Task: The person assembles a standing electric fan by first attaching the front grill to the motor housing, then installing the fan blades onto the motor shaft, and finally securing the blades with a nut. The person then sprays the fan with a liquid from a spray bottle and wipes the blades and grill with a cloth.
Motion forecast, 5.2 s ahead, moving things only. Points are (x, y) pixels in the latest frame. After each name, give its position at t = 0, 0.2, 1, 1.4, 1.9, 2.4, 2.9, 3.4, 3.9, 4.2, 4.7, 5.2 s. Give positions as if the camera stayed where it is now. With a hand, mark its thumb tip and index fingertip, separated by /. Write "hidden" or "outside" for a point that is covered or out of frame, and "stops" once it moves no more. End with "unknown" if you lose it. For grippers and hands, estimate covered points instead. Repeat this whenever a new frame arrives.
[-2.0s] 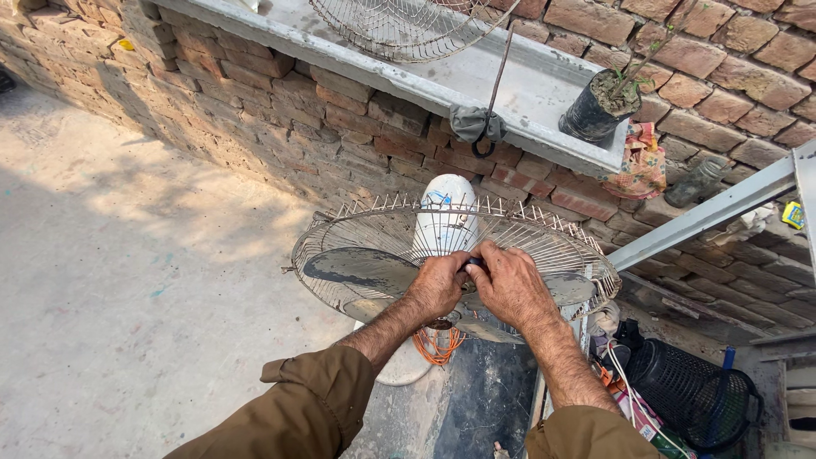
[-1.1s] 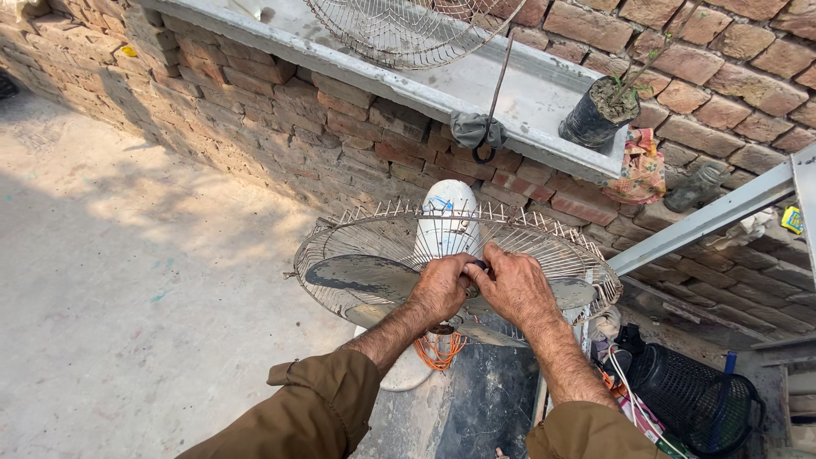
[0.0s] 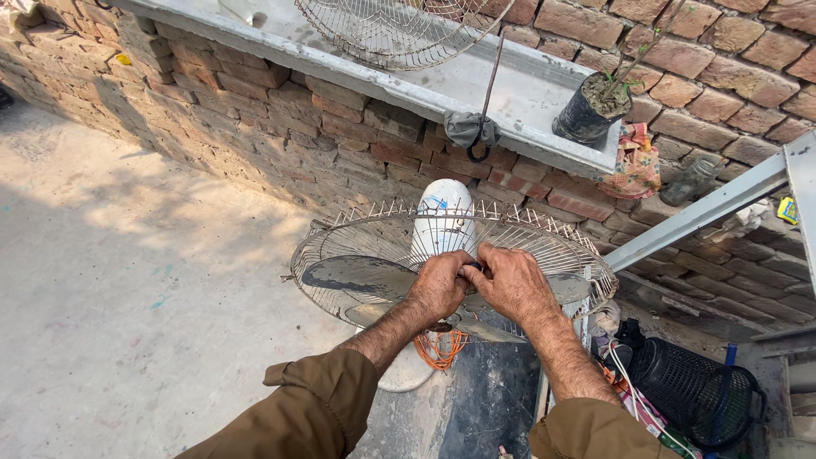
right hand: (465, 271)/(484, 269) (468, 273)/(479, 260) (468, 269)/(484, 265) (463, 269)/(481, 265) (474, 274)/(476, 261) (470, 275)/(478, 266) (483, 286)/(483, 263) (507, 301)/(504, 297) stops

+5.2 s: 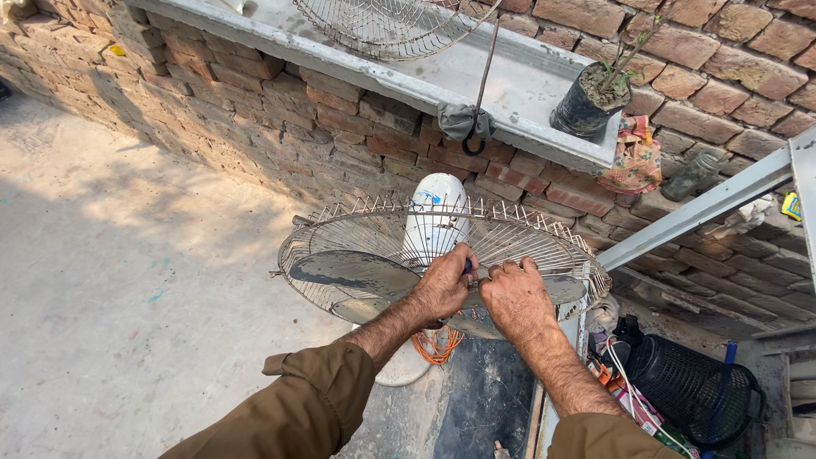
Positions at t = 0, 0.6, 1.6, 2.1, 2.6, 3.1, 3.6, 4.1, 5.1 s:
left hand: (468, 275)/(473, 269) (483, 262)/(470, 273) (482, 277)/(472, 282) (474, 265)/(465, 276) (484, 280)/(475, 287) (477, 285)/(469, 272) (463, 282)/(458, 266) (457, 281)/(455, 266) (459, 274)/(453, 262)
right hand: (498, 299)/(498, 296) (498, 301)/(499, 297) (496, 306)/(495, 302) (494, 305)/(492, 297) (494, 306)/(495, 303) (491, 308)/(490, 305) (459, 276)/(459, 257) (455, 275)/(452, 259) (457, 271)/(452, 256)

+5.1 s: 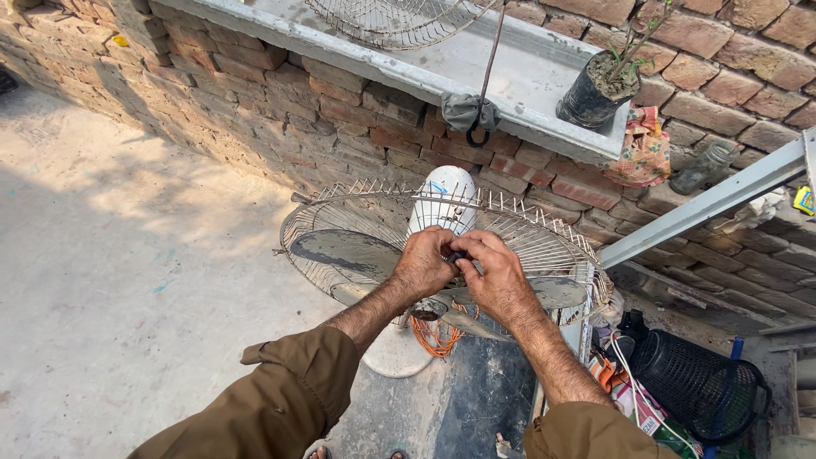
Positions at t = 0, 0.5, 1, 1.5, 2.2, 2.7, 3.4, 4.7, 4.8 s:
purple-handled screwdriver: (456, 255) (458, 253) (455, 252) (454, 248) (463, 252) (584, 287) outside outside outside
left hand: (462, 265)/(455, 252) (462, 260)/(454, 249) (456, 258)/(451, 249) (464, 262)/(455, 249) (459, 259)/(460, 246) (549, 285)/(564, 270) (808, 419)/outside outside outside
right hand: (459, 261)/(454, 246) (463, 257)/(456, 242) (460, 258)/(455, 243) (462, 258)/(458, 242) (463, 260)/(463, 242) (550, 280)/(578, 264) (795, 414)/outside outside outside

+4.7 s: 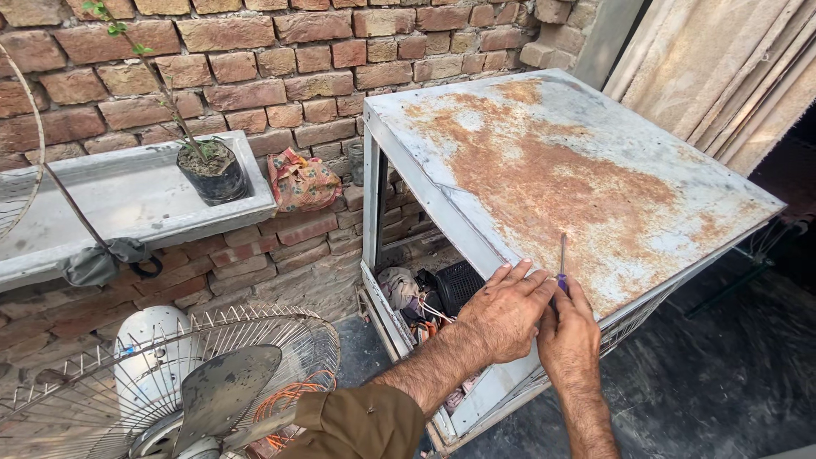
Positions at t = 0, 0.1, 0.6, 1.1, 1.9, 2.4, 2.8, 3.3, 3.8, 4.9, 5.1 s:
purple-handled screwdriver: (562, 274) (562, 273) (557, 277) (538, 289) stops
white pedestal fan with wire cage: (172, 411) (172, 411) (172, 411) (172, 411) (172, 411) (141, 432) (154, 431) (132, 436) (129, 427) (107, 431) (86, 433)
left hand: (532, 332)/(548, 280) (527, 332)/(541, 279) (489, 336)/(495, 279) (404, 330)/(406, 275) (135, 359)/(119, 319) (107, 381)/(110, 345) (90, 382)/(116, 351) outside outside outside outside
right hand: (548, 306)/(558, 283) (546, 305)/(554, 284) (520, 309)/(536, 285) (416, 304)/(425, 279) (168, 362)/(170, 320) (134, 377)/(120, 331) (132, 382)/(127, 334) (104, 428)/(95, 341) (81, 456)/(76, 363) outside outside

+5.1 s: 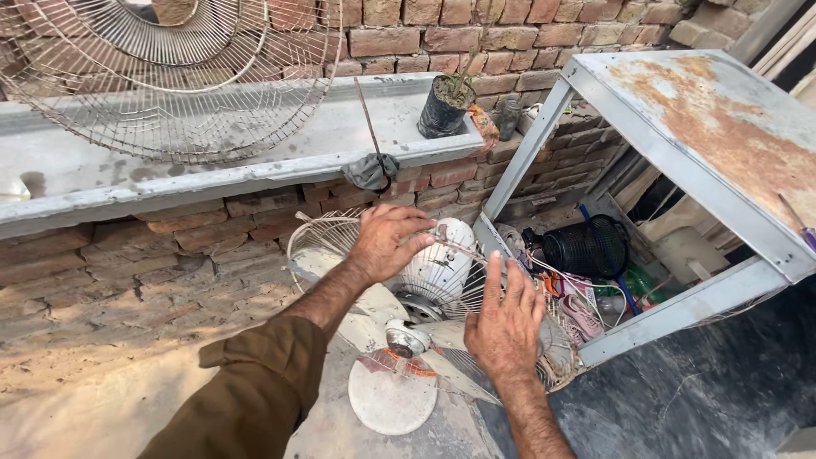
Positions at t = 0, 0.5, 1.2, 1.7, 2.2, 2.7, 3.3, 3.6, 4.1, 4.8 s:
white pedestal fan with wire cage: (421, 301) (423, 307) (421, 311) (403, 316) (411, 311) (393, 305) stops
left hand: (432, 239)/(432, 225) (431, 244)/(436, 232) (432, 249)/(434, 233) (430, 260)/(433, 243) (437, 255)/(439, 237) (407, 272)/(422, 230) (271, 255)/(271, 214) (146, 216)/(122, 171) outside outside
right hand: (469, 314)/(499, 251) (452, 330)/(491, 270) (457, 332)/(493, 274) (456, 341)/(492, 281) (463, 337)/(498, 278) (460, 324)/(500, 272) (294, 266)/(310, 222) (178, 229)/(190, 182) outside/(11, 147) outside/(16, 138)

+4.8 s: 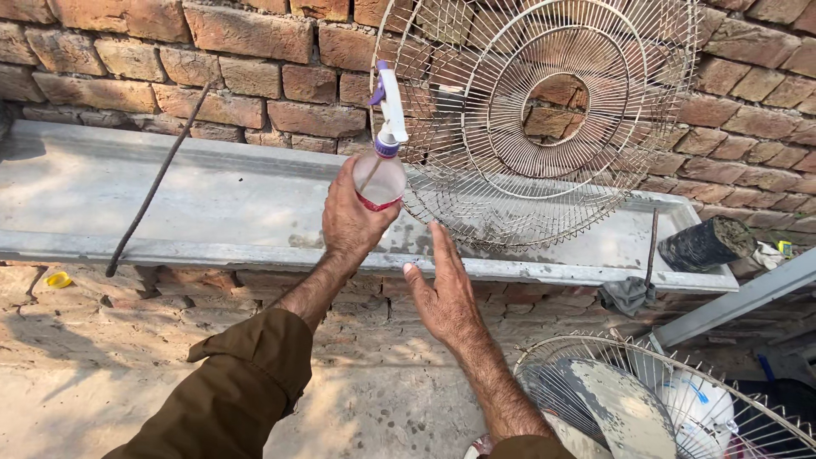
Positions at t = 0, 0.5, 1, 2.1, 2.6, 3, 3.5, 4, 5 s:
white pedestal fan with wire cage: (657, 414) (657, 414) (657, 414) outside outside outside outside stops
clear spray bottle with red label: (379, 181) (535, 318) outside outside outside outside outside outside outside
left hand: (401, 206)/(354, 156) (541, 347)/(508, 281) outside (594, 420)/(615, 367) outside/(703, 416) outside/(695, 430) outside outside outside
right hand: (410, 263)/(438, 222) (525, 309)/(570, 276) (629, 443)/(660, 436) outside outside outside outside outside outside

